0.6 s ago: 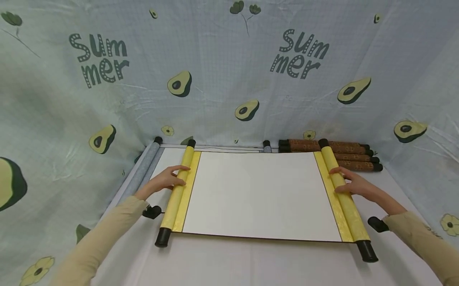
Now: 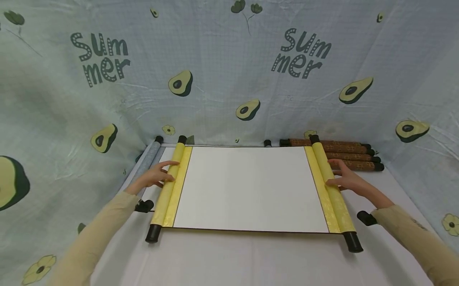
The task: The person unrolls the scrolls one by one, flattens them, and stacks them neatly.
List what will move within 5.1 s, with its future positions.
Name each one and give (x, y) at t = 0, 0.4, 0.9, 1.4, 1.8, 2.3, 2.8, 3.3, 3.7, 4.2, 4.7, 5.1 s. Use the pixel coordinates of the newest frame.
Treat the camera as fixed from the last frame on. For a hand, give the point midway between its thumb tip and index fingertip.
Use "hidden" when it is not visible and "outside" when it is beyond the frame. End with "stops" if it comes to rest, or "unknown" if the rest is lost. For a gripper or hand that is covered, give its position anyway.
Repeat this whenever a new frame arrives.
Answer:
yellow scroll with white paper: (249, 188) (241, 183) (229, 178) (221, 180) (220, 181) (220, 180) (218, 180) stops
left hand: (174, 171) (165, 164) (156, 163) (149, 166) (148, 168) (149, 169) (146, 165) stops
right hand: (323, 172) (315, 169) (300, 163) (290, 166) (288, 167) (287, 166) (283, 166) (279, 166) stops

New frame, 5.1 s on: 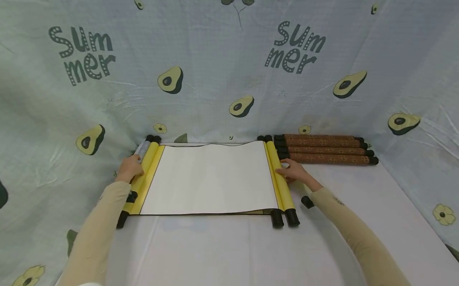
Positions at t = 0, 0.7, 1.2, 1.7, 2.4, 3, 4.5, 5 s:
red-brown patterned scroll: (328, 156) (328, 156) (328, 156) (328, 155) (327, 155) (327, 156) (328, 160) (334, 175)
left hand: (138, 166) (137, 167) (151, 152) (199, 155) (270, 156) (289, 152) (295, 158) (300, 167)
right hand: (275, 165) (298, 155) (301, 155) (303, 155) (313, 158) (315, 158) (319, 159) (322, 174)

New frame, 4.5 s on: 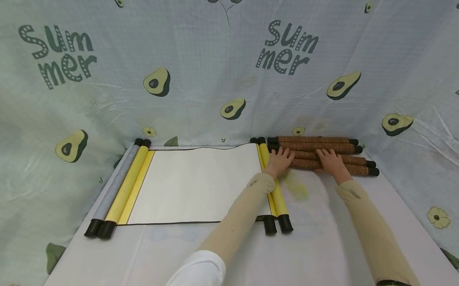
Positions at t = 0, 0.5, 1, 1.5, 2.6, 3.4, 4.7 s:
red-brown patterned scroll: (322, 163) (328, 178) (330, 188) (326, 189) (315, 187) (302, 188) (263, 186)
left hand: (289, 161) (294, 170) (295, 172) (298, 171) (293, 168) (287, 170) (252, 169)
right hand: (313, 161) (316, 177) (325, 186) (326, 190) (310, 181) (298, 178) (264, 177)

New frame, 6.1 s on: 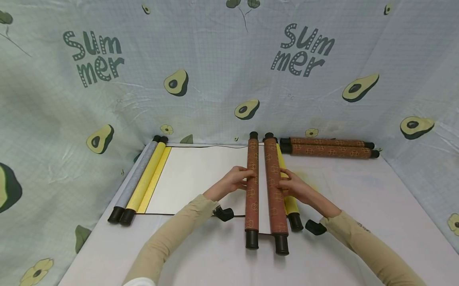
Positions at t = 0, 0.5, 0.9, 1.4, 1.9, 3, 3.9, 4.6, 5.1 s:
left hand: (252, 175) (248, 164) (249, 166) (250, 168) (246, 168) (242, 170) (241, 174) (239, 173) (239, 177)

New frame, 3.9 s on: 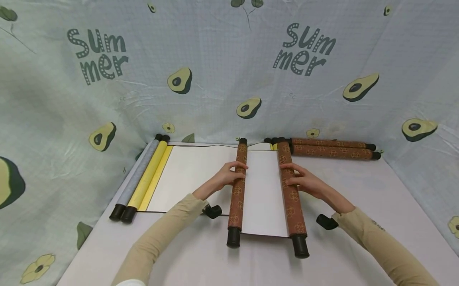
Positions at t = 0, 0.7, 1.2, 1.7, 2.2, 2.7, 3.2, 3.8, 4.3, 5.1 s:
left hand: (243, 172) (241, 171) (241, 175) (239, 173) (235, 171) (235, 174) (231, 174) (228, 173) (227, 176) (222, 172)
right hand: (280, 173) (280, 173) (281, 176) (284, 171) (287, 169) (286, 174) (290, 169) (293, 173) (295, 178) (300, 173)

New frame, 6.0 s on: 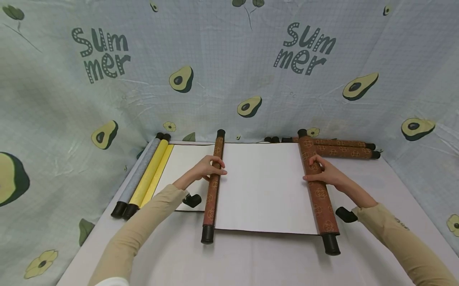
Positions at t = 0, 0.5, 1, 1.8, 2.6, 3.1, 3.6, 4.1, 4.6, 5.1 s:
left hand: (221, 170) (217, 166) (215, 167) (208, 169) (203, 176) (203, 174) (198, 172) (196, 170) (194, 169) (191, 169)
right hand: (304, 172) (307, 167) (309, 167) (313, 168) (314, 169) (312, 175) (315, 170) (318, 173) (320, 172) (321, 174)

